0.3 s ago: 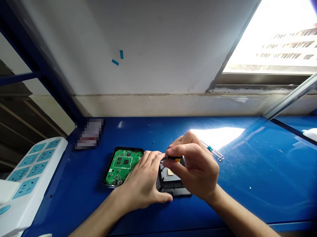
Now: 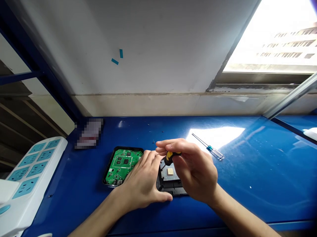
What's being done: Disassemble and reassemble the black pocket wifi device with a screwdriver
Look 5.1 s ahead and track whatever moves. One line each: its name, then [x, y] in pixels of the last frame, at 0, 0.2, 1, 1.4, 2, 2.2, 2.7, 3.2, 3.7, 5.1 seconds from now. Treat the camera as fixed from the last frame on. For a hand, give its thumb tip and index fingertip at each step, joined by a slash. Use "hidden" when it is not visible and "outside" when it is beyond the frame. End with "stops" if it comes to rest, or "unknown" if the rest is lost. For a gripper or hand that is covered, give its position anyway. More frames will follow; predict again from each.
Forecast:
left hand: [169, 196]/[168, 158] [170, 197]/[168, 159] [170, 197]/[168, 159] [170, 196]/[166, 167] [169, 192]/[169, 166] [170, 195]/[167, 167] [171, 197]/[169, 159] [171, 199]/[169, 158] [170, 197]/[168, 163] [172, 200]/[165, 169]
right hand: [174, 155]/[166, 151] [171, 161]/[166, 154] [175, 158]/[161, 151] [158, 170]/[163, 157] [171, 169]/[159, 155] [156, 179]/[161, 158] [174, 154]/[165, 149] [162, 155]/[166, 153] [164, 166]/[165, 147] [165, 156]/[167, 147]

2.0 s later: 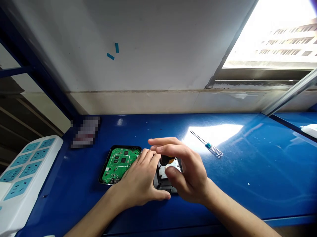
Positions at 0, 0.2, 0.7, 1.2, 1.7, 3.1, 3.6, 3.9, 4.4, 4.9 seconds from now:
black and yellow screwdriver: [166, 161] [162, 163] [161, 159] [164, 159] [162, 160] [164, 159] [170, 157] [180, 152] [195, 140] [193, 143]
left hand: [167, 191]/[167, 164] [168, 193]/[165, 165] [169, 196]/[167, 157] [169, 197]/[167, 156] [168, 195]/[166, 161] [170, 198]/[163, 167] [159, 168]/[161, 168] [159, 167]/[160, 171] [162, 165]/[160, 166] [162, 147]/[160, 148]
right hand: [168, 168]/[155, 154] [152, 178]/[157, 157] [172, 152]/[161, 147] [158, 154]/[163, 151] [160, 164]/[161, 145] [163, 154]/[163, 145] [169, 150]/[168, 140] [181, 145]/[181, 128] [184, 131]/[185, 127] [181, 137]/[182, 133]

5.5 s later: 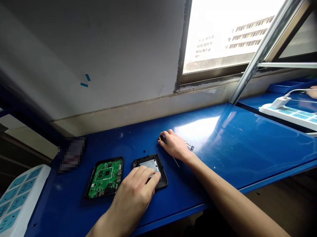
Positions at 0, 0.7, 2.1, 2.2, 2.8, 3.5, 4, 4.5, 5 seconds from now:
black and yellow screwdriver: [166, 144] [167, 144] [167, 144] [160, 142] stops
silver metal plate with yellow thermal pad: [149, 168] [149, 168] [149, 168] [149, 168] [148, 169] [142, 156] [143, 155] [144, 156] [143, 159]
left hand: [152, 178]/[161, 174] [158, 178]/[159, 185] [146, 182]/[145, 161] [146, 181]/[146, 164] [145, 178]/[145, 166] [139, 164]/[137, 147] [136, 163]/[135, 147] [137, 164]/[136, 147] [140, 166]/[139, 149]
right hand: [159, 140]/[161, 136] [160, 141]/[161, 136] [157, 139]/[157, 133] [151, 148]/[150, 142] [154, 176]/[148, 162] [148, 160]/[143, 145] [151, 160]/[146, 146] [152, 161]/[146, 147] [148, 165]/[143, 150]

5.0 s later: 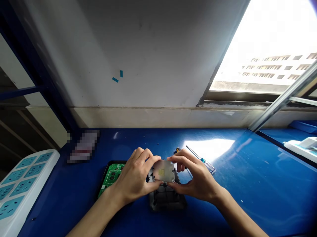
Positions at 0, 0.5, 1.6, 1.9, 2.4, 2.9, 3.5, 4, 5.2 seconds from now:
left hand: [158, 177]/[161, 159] [170, 185]/[169, 163] [160, 183]/[163, 163] [159, 184]/[161, 165] [157, 181]/[161, 165] [157, 180]/[162, 163] [169, 185]/[166, 163] [164, 183]/[164, 161] [160, 183]/[162, 168]
right hand: [170, 180]/[168, 161] [167, 197]/[165, 153] [169, 181]/[165, 159] [168, 183]/[164, 160] [168, 183]/[164, 162] [166, 184]/[165, 162] [162, 194]/[163, 154] [167, 180]/[166, 160] [165, 191]/[166, 165]

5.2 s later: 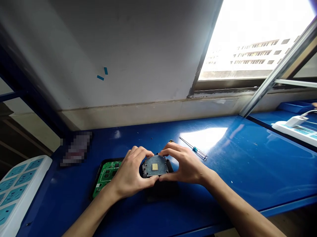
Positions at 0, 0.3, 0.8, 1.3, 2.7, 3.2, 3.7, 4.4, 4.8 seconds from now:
black and yellow screwdriver: [173, 144] [173, 144] [173, 144] [180, 148] [176, 139] [179, 141] [177, 142] [174, 146] [172, 149]
silver metal plate with yellow thermal pad: [156, 166] [160, 171] [159, 175] stops
left hand: [153, 175]/[155, 161] [159, 181]/[159, 165] [158, 184]/[156, 171] [162, 185]/[159, 170] [161, 185]/[157, 172] [159, 185]/[158, 175] [159, 186]/[159, 174] stops
right hand: [158, 182]/[158, 158] [165, 146]/[166, 145] [168, 144]/[168, 145] [171, 146]/[174, 141] [177, 140]/[183, 125] [179, 138]/[184, 123] [177, 140]/[181, 124] [181, 146]/[179, 130] [179, 149]/[179, 133]

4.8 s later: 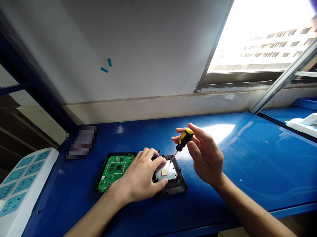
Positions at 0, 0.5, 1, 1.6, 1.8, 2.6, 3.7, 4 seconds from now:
right hand: [189, 144]/[190, 127] [189, 141]/[185, 128] [184, 142]/[186, 130] [191, 143]/[186, 129] [183, 141]/[187, 125] [177, 141]/[185, 122] [178, 141]/[177, 128] [177, 139]/[177, 125]

